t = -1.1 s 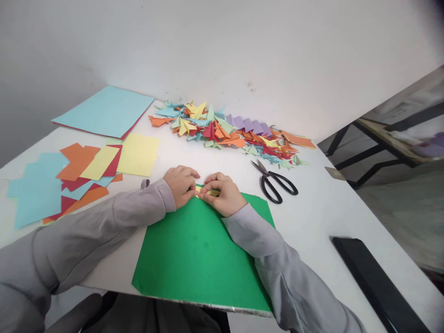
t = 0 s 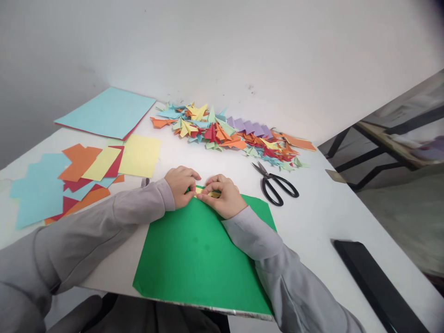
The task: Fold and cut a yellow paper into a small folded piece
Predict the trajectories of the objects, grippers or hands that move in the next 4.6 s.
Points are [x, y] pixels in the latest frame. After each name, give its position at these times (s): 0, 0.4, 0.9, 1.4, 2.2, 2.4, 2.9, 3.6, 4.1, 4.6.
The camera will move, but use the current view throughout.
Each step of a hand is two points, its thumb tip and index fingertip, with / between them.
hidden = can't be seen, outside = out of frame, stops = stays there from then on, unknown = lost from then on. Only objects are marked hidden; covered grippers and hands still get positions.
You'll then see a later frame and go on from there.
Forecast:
left hand: [194, 193]/[193, 194] [194, 192]/[193, 194] [193, 193]/[193, 192] [190, 189]/[195, 189] [196, 193]/[194, 189] [195, 194]/[194, 189] [196, 193]/[194, 188] [194, 193]/[194, 190] [193, 185]/[195, 181] [200, 192]/[200, 187]
right hand: [197, 195]/[201, 196] [198, 196]/[201, 196] [197, 195]/[201, 196] [198, 196]/[201, 196] [199, 195]/[202, 196] [199, 195]/[202, 196] [200, 195]/[202, 196] [199, 196]/[202, 196] [200, 197]/[205, 190] [207, 190]/[203, 194]

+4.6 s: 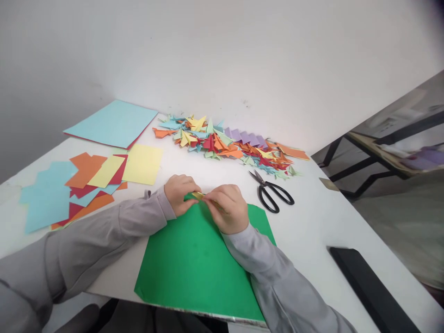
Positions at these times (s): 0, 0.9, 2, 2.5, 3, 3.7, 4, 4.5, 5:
yellow paper airplane: [199, 195] [200, 197] [202, 198] [208, 189] [203, 185] [202, 192] [200, 192] [194, 184] [195, 186]
left hand: [199, 199]/[199, 194] [195, 197]/[194, 201] [191, 193]/[195, 196] [201, 194]/[199, 188] [198, 184]/[193, 190] [203, 201]/[206, 184] [207, 199]/[206, 186] [202, 191]/[199, 174] [203, 196]/[202, 177]
right hand: [206, 197]/[203, 200] [205, 198]/[201, 200] [206, 199]/[205, 193] [209, 189]/[214, 188] [216, 185]/[219, 183] [215, 184]/[214, 188] [214, 184]/[212, 190] [208, 191]/[208, 192] [209, 192]/[206, 190]

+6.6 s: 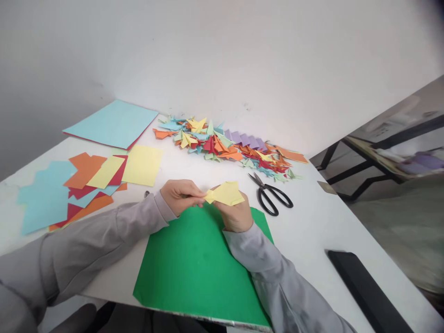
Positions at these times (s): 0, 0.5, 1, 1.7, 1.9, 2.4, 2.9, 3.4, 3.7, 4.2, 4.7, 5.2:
yellow paper airplane: [225, 194] [225, 197] [226, 196] [228, 199] [227, 199] [232, 197] [230, 194] [225, 197] [209, 214] [206, 208] [205, 204] [202, 215]
left hand: [206, 202]/[210, 199] [206, 202]/[208, 204] [208, 208]/[211, 201] [210, 209]/[208, 209] [209, 207]/[206, 208] [208, 206]/[206, 208] [203, 204]/[204, 195] [204, 201]/[206, 195] [206, 205]/[207, 191] [207, 196]/[198, 198] [198, 181]/[194, 193] [202, 198]/[206, 189]
right hand: [211, 200]/[212, 191] [209, 204]/[212, 193] [214, 204]/[216, 192] [216, 210]/[222, 201] [216, 209]/[221, 201] [223, 207]/[226, 198] [220, 202]/[221, 189] [214, 200]/[213, 192] [197, 220]/[197, 212] [208, 209]/[199, 201] [211, 208]/[200, 205] [208, 216]/[198, 219]

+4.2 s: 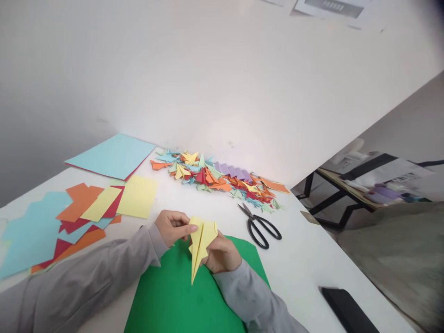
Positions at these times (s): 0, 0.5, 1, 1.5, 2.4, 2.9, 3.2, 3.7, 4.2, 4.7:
yellow paper airplane: [201, 242] [199, 238] [196, 249] [193, 251] [211, 228] hidden hidden hidden hidden hidden
yellow paper sheet: [137, 197] [137, 197] [137, 197] [137, 197] [137, 197] [137, 197] [137, 197] [137, 197] [137, 197] [142, 188]
left hand: [201, 230]/[192, 231] [193, 215]/[189, 226] [197, 232]/[200, 222] [196, 219]/[194, 225] [189, 209]/[189, 217] [189, 211]/[187, 217] [189, 212]/[188, 217] [189, 213]/[189, 218] [192, 218]/[188, 221] [158, 198]/[154, 187]
right hand: [202, 243]/[193, 235] [205, 243]/[195, 239] [202, 251]/[193, 254] [198, 251]/[190, 252] [206, 232]/[206, 229] unknown

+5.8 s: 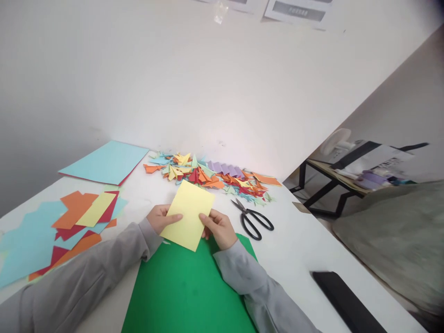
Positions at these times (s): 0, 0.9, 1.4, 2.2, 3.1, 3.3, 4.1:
yellow paper sheet: [187, 216] [194, 243] [189, 201] [189, 210] [193, 220] [198, 224] [197, 226]
left hand: [185, 213]/[187, 213] [182, 230]/[187, 203] [176, 212]/[180, 202] [177, 216]/[184, 210] [180, 235]/[188, 221] [184, 233]/[191, 228] [191, 257]/[201, 241]
right hand: [199, 215]/[198, 220] [196, 228]/[191, 235] [217, 205]/[213, 198] [195, 224]/[193, 214] [198, 233]/[212, 249] [200, 234]/[208, 250] [207, 232]/[199, 230]

